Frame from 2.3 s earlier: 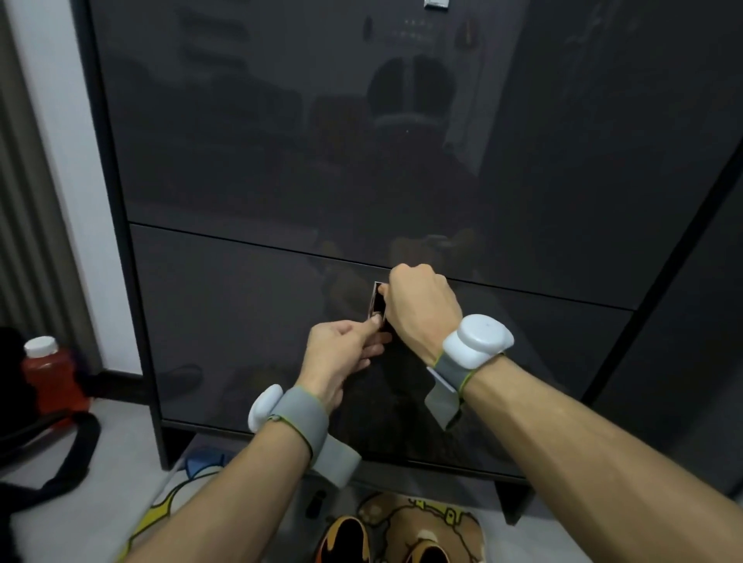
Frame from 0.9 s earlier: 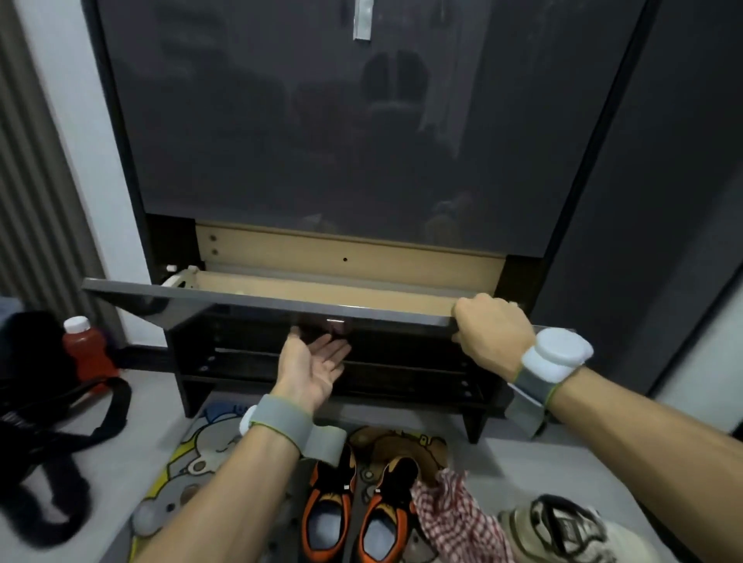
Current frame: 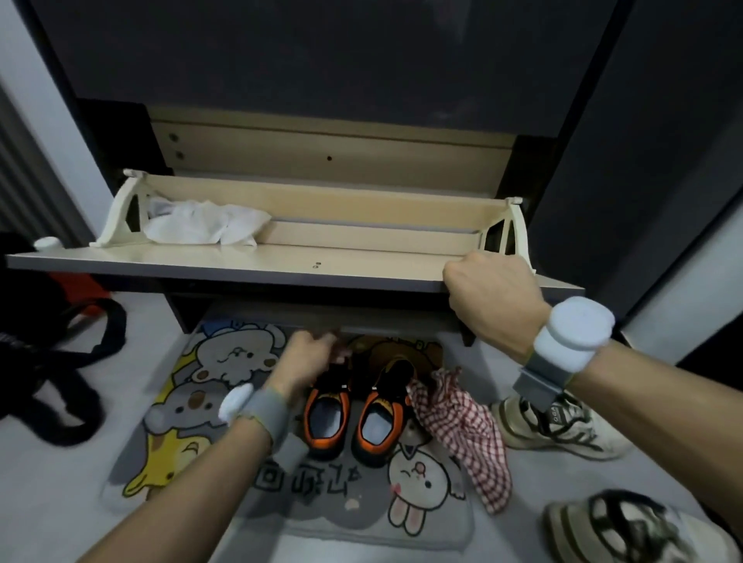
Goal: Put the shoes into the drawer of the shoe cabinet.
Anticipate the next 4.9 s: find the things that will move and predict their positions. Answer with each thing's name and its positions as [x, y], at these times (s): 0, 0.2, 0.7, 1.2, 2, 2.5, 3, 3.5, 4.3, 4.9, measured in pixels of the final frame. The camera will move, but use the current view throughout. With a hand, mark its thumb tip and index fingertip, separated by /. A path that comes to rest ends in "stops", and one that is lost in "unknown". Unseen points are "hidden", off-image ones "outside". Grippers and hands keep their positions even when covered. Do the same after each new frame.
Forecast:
dark tilt-out shoe cabinet drawer: [319, 250] [324, 248] [319, 248] [320, 247] [324, 235] [320, 242] [327, 249] [325, 244] [376, 251] [358, 248]
pair of orange and black shoes: [354, 412] [354, 412] [358, 399] [360, 397] [373, 332] [349, 99] [362, 219] [352, 225] [345, 227] [345, 227]
pair of beige sneakers: [598, 478] [598, 478] [598, 478] [598, 478] [598, 478] [598, 478] [598, 478] [598, 478] [633, 476] [590, 438]
left hand: [333, 329]/[345, 343] [359, 402]/[356, 391] [347, 436]/[367, 419] [369, 456]/[363, 427] [391, 342]/[360, 321] [403, 68]/[359, 106] [372, 230]/[355, 214] [360, 233]/[348, 220] [610, 285]/[559, 273] [600, 281]/[552, 266]
right hand: [463, 279]/[464, 286] [449, 286]/[459, 291] [424, 277]/[428, 282] [427, 273]/[430, 280] [442, 276]/[441, 271] [437, 276]/[444, 270] [439, 277]/[440, 270] [449, 291]/[455, 284] [587, 501]/[614, 464] [504, 419]/[522, 402]

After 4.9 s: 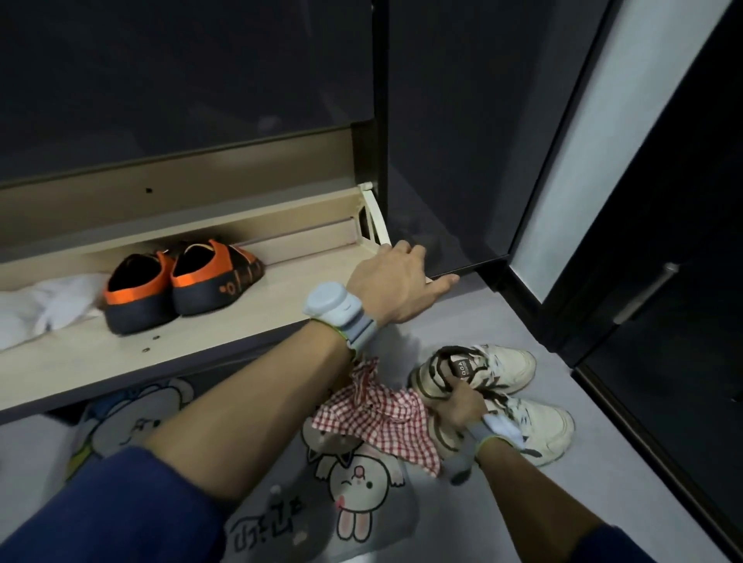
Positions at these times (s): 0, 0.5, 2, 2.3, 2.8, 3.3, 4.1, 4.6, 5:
dark tilt-out shoe cabinet drawer: [197, 313] [203, 321] [166, 327] [166, 327] [166, 327] [166, 327] [159, 317] [148, 284] [167, 272]
pair of orange and black shoes: [180, 284] [180, 284] [143, 290] [142, 288] [142, 283] [153, 285] [127, 288] [127, 288] hidden
pair of beige sneakers: [490, 400] [479, 380] [246, 277] [257, 263] [259, 255] [267, 258] [272, 250] [272, 250] hidden
left hand: [451, 272]/[414, 259] [458, 282]/[423, 277] [182, 308]/[159, 287] [184, 305]/[161, 285] [187, 300]/[161, 282] [200, 304]/[175, 270] [204, 357]/[204, 332] [163, 245]/[160, 245] [150, 220]/[138, 174]
right hand: [422, 401]/[437, 375] [476, 340]/[482, 356] [212, 245]/[301, 246] [228, 237]/[295, 239] [231, 227]/[286, 233] [247, 233]/[291, 235] [252, 351]/[259, 328] [229, 241]/[240, 233] [256, 211]/[240, 165]

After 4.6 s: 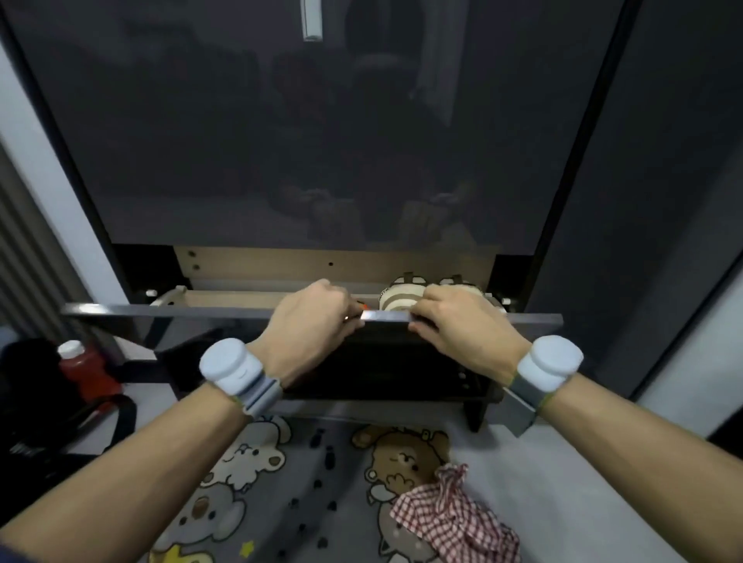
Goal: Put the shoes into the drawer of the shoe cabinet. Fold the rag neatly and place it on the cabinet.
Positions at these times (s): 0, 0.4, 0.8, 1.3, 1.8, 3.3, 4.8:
dark tilt-out shoe cabinet drawer: [325, 337] [330, 328] [330, 324] [325, 315] [325, 315] [325, 315] hidden
red and white checkered rag: [455, 520] [455, 520] [455, 520] [455, 520] [438, 506] hidden hidden
left hand: [365, 316]/[358, 314] [348, 292]/[354, 260] [363, 302]/[360, 268] [370, 462]/[358, 432] [362, 554]/[358, 469] outside unknown
right hand: [409, 324]/[415, 319] [423, 303]/[422, 268] [420, 307]/[426, 276] [417, 468]/[424, 440] [456, 506]/[445, 488] outside unknown

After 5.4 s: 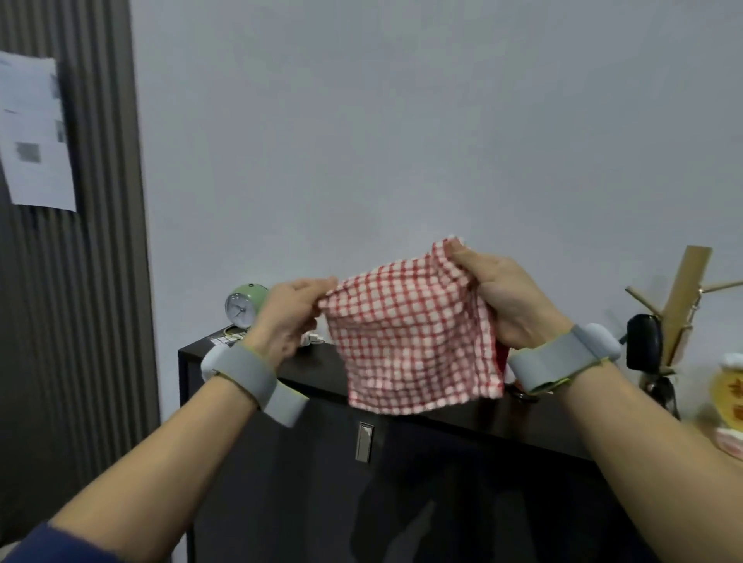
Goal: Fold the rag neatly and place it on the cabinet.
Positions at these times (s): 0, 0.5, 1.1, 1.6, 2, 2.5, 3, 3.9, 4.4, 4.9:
red and white checkered rag: [414, 334] [372, 311] [358, 281] [364, 276] [358, 293] [367, 344] [390, 358] [396, 310] [398, 291] [407, 304]
left hand: [335, 280]/[336, 288] [305, 231]/[303, 221] [299, 202]/[294, 203] [311, 193]/[300, 198] [308, 207]/[297, 217] [321, 252]/[309, 272] [392, 264]/[382, 284] [384, 274]/[350, 243] [383, 239]/[389, 246] [380, 294]/[391, 283]
right hand: [448, 244]/[431, 267] [444, 248]/[438, 243] [446, 228]/[442, 221] [463, 225]/[462, 229] [456, 241]/[459, 264] [442, 274]/[446, 293] [403, 262]/[401, 282] [425, 246]/[413, 230] [394, 294]/[398, 284] [422, 300]/[423, 287]

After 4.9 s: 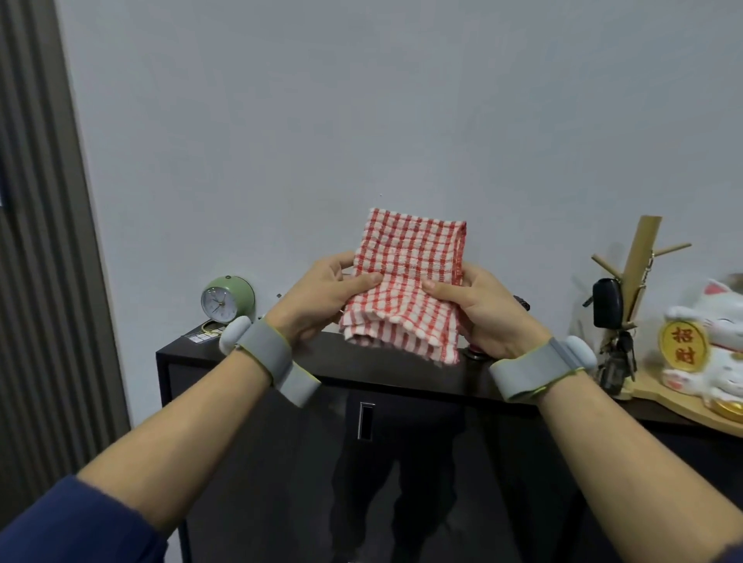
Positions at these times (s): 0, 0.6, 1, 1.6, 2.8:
red and white checkered rag: [406, 284] [403, 290] [392, 308] [377, 313] [371, 355]
left hand: [381, 277]/[390, 265] [365, 267]/[383, 257] [360, 271]/[384, 254] [364, 326]/[362, 306] [365, 349]/[357, 332]
right hand: [422, 280]/[418, 267] [440, 266]/[419, 266] [409, 318]/[402, 277] [399, 310]/[387, 298] [383, 350]/[390, 339]

